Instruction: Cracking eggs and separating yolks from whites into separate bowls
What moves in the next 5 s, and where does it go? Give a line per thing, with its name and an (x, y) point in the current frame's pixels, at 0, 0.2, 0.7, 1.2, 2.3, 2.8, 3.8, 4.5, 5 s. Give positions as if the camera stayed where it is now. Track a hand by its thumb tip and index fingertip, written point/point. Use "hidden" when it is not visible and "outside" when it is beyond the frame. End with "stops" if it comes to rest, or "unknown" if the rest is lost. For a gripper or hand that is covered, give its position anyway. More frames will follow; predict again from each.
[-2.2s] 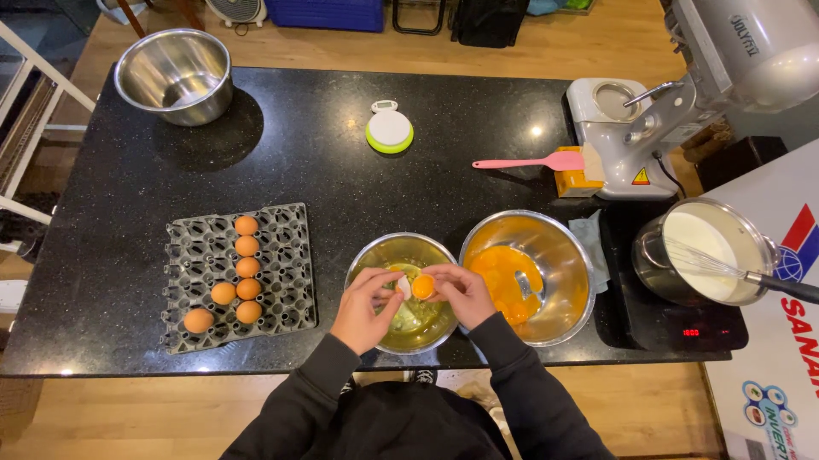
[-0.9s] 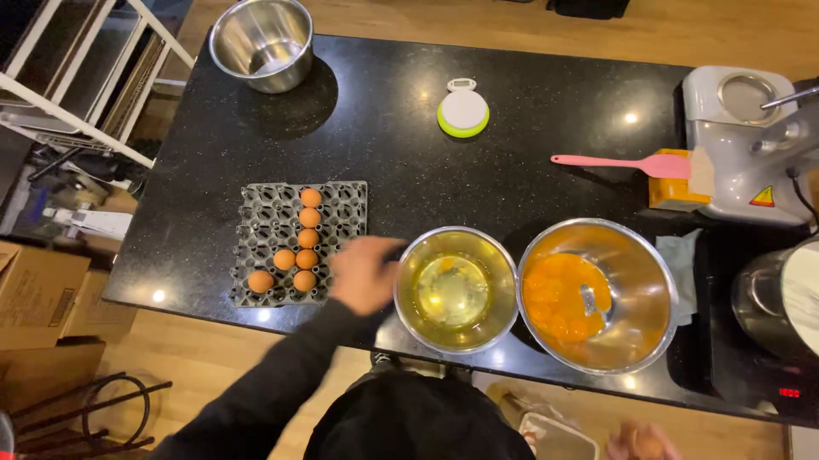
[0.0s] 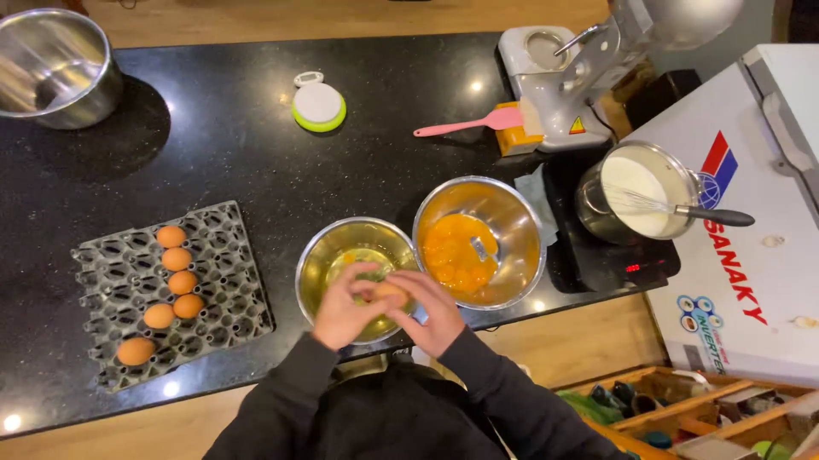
brown egg: (390, 295) (410, 288) (384, 279) (371, 279) (369, 261) (367, 262) (369, 250) (363, 253) (365, 258)
left hand: (395, 304)/(379, 260) (406, 300)/(369, 257) (379, 299)/(380, 272) (370, 295)/(359, 274) (341, 274)/(337, 262) (358, 271)/(339, 252) (342, 265)/(326, 248) (344, 263)/(330, 248) (365, 271)/(349, 249)
right hand: (387, 310)/(386, 277) (413, 302)/(403, 279) (383, 284)/(388, 265) (371, 294)/(370, 270) (392, 272)/(388, 243) (380, 284)/(379, 254) (379, 269)/(382, 239) (396, 270)/(385, 246) (380, 266)/(368, 244)

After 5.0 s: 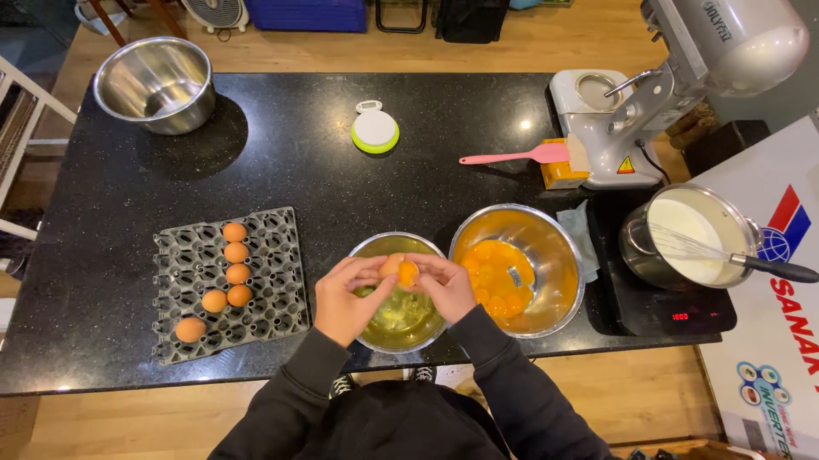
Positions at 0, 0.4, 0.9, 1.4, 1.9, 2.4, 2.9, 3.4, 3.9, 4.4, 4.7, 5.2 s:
brown egg: (401, 270) (405, 265) (401, 266) (395, 276) (396, 278) (393, 275) (403, 272) (399, 272) (395, 279) (391, 281) (392, 283) (388, 289)
left hand: (399, 279)/(387, 257) (372, 261)/(361, 245) (394, 274)/(381, 261) (379, 278)/(372, 271) (386, 280)/(375, 273) (387, 283)/(373, 267) (393, 277)/(379, 265) (392, 282)/(378, 270) (378, 281)/(371, 276) (382, 285)/(377, 281) (370, 284)/(370, 280) (361, 280)/(364, 283)
right hand: (414, 278)/(404, 256) (426, 275)/(417, 253) (416, 274)/(410, 251) (424, 283)/(418, 263) (413, 287)/(406, 267) (410, 283)/(405, 261) (424, 280)/(419, 258) (415, 274)/(407, 254) (427, 286)/(416, 269) (404, 286)/(393, 268) (419, 290)/(411, 268) (409, 308)/(409, 275)

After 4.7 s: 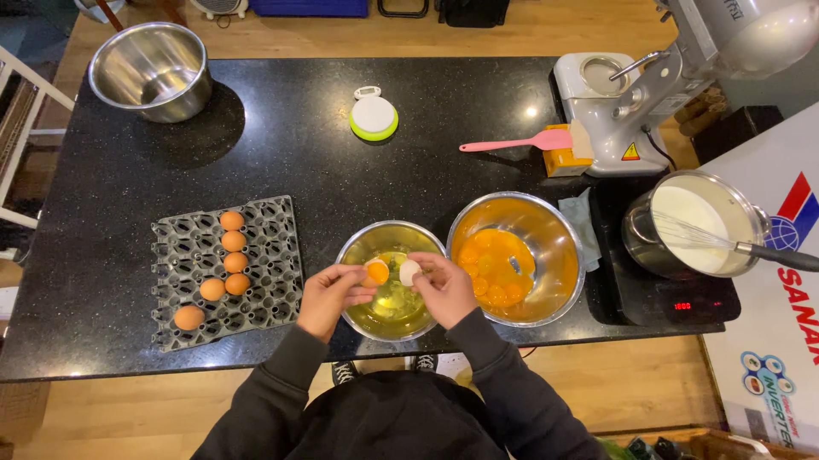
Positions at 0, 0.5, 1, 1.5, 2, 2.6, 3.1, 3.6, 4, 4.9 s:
brown egg: (389, 272) (385, 278) (385, 279) (390, 277) (393, 275) (392, 276) (388, 281) (393, 278) (389, 280) (499, 271)
left hand: (366, 273)/(367, 268) (358, 269)/(361, 272) (361, 270)/(365, 268) (364, 265)/(369, 261) (371, 270)/(377, 262) (369, 265)/(371, 264) (372, 269)/(373, 268) (370, 266)/(371, 268) (379, 269)/(379, 271) (488, 260)/(479, 246)
right hand: (416, 278)/(408, 257) (406, 297)/(406, 264) (404, 296)/(402, 264) (408, 296)/(409, 261) (408, 293)/(410, 260) (410, 295)/(413, 262) (398, 296)/(397, 263) (417, 292)/(416, 258) (401, 295)/(402, 263) (506, 294)/(526, 269)

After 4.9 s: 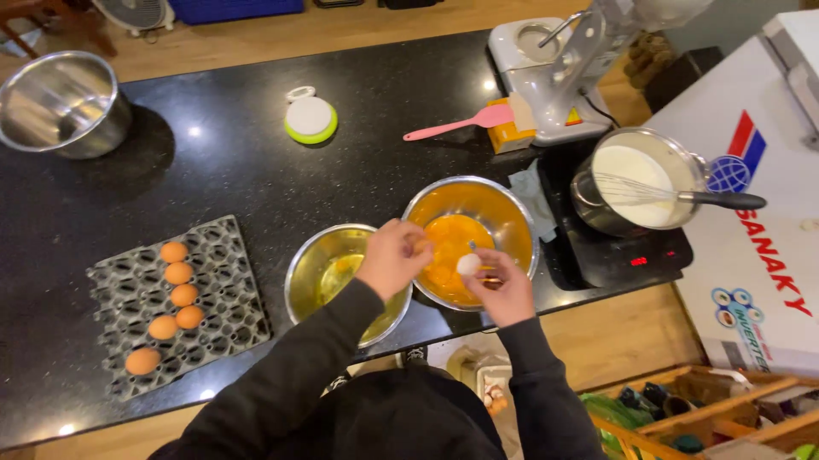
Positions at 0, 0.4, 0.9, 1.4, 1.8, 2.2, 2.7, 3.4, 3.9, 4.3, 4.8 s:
brown egg: (450, 258) (463, 262) (552, 395) hidden hidden hidden hidden hidden hidden hidden hidden
brown egg: (189, 317) (189, 317) (189, 317) (189, 317) (177, 313) (353, 295) (368, 288) (348, 287) (348, 285) (346, 277) (342, 269)
left hand: (436, 250)/(426, 237) (463, 250)/(454, 241) (331, 252)/(332, 250) (202, 320)/(175, 322) (190, 312)/(162, 317) (359, 306)/(339, 282) (352, 304)/(351, 285) (346, 300)/(338, 279) (345, 301)/(340, 281) (333, 290)/(329, 273) (324, 281)/(324, 261)
right hand: (462, 280)/(478, 252) (459, 284)/(479, 248) (531, 389)/(556, 386) (497, 274)/(507, 257) (391, 286)/(390, 272) (348, 312)/(346, 280) (363, 303)/(360, 274) (348, 301)/(354, 273) (354, 299)/(355, 272) (353, 285)/(354, 259) (354, 273)/(355, 245)

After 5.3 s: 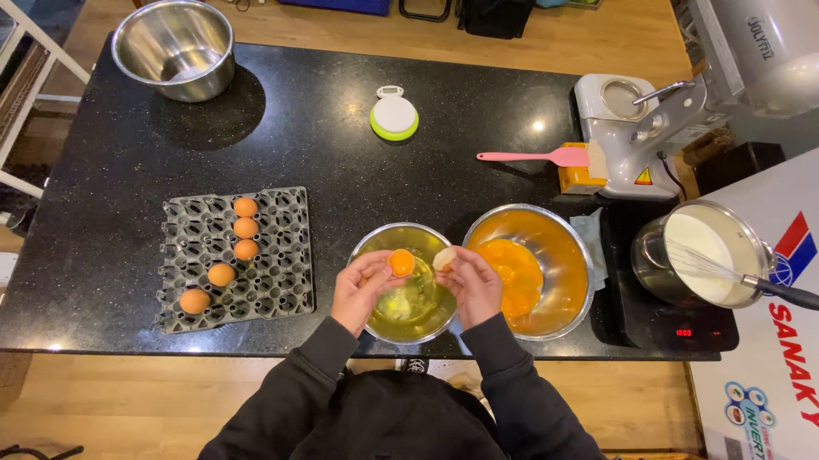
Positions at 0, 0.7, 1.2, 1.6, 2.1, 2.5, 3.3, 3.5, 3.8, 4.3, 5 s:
brown egg: (417, 262) (408, 268) (416, 260) (416, 265) (409, 265) (506, 264) (558, 352) (560, 420) hidden hidden hidden
brown egg: (246, 249) (246, 249) (246, 249) (246, 249) (246, 249) (246, 249) (246, 249) (245, 246) (245, 242) (439, 301) (435, 290)
left hand: (390, 267)/(394, 251) (398, 273)/(396, 254) (381, 253)/(380, 236) (400, 273)/(400, 257) (388, 268)/(387, 251) (476, 265)/(477, 251) (431, 243)/(426, 232) (276, 234)/(258, 235) (260, 248)/(228, 240) (433, 306)/(419, 266) (427, 305)/(429, 280)
right hand: (451, 263)/(451, 251) (417, 280)/(423, 256) (428, 279)/(435, 252) (418, 279)/(424, 252) (432, 279)/(437, 256) (530, 280)/(537, 266) (549, 359)/(565, 340) (558, 429)/(575, 407) (569, 382)/(587, 367) (435, 317)/(443, 285) (433, 298)/(438, 278)

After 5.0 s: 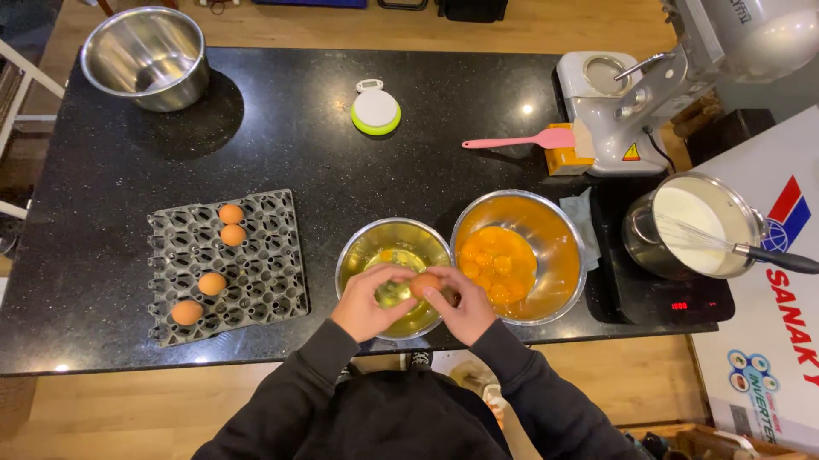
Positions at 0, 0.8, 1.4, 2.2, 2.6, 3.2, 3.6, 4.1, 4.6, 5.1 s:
brown egg: (425, 285) (405, 284) (404, 276) (406, 268) (408, 266) (406, 267) (407, 263) (406, 267) (409, 263) (423, 260)
left hand: (417, 301)/(418, 275) (400, 295)/(397, 277) (396, 285)/(393, 265) (395, 278)/(393, 257) (384, 271)/(383, 252) (389, 275)/(391, 254) (386, 273)/(385, 253) (397, 277)/(399, 255) (388, 275)/(385, 253) (390, 277)/(386, 256)
right hand: (424, 293)/(428, 273) (404, 296)/(408, 274) (416, 284)/(418, 260) (417, 279)/(423, 252) (425, 275)/(428, 253) (412, 278)/(418, 251) (427, 276)/(428, 251) (410, 278)/(419, 253) (419, 275)/(428, 252) (448, 267)/(451, 248)

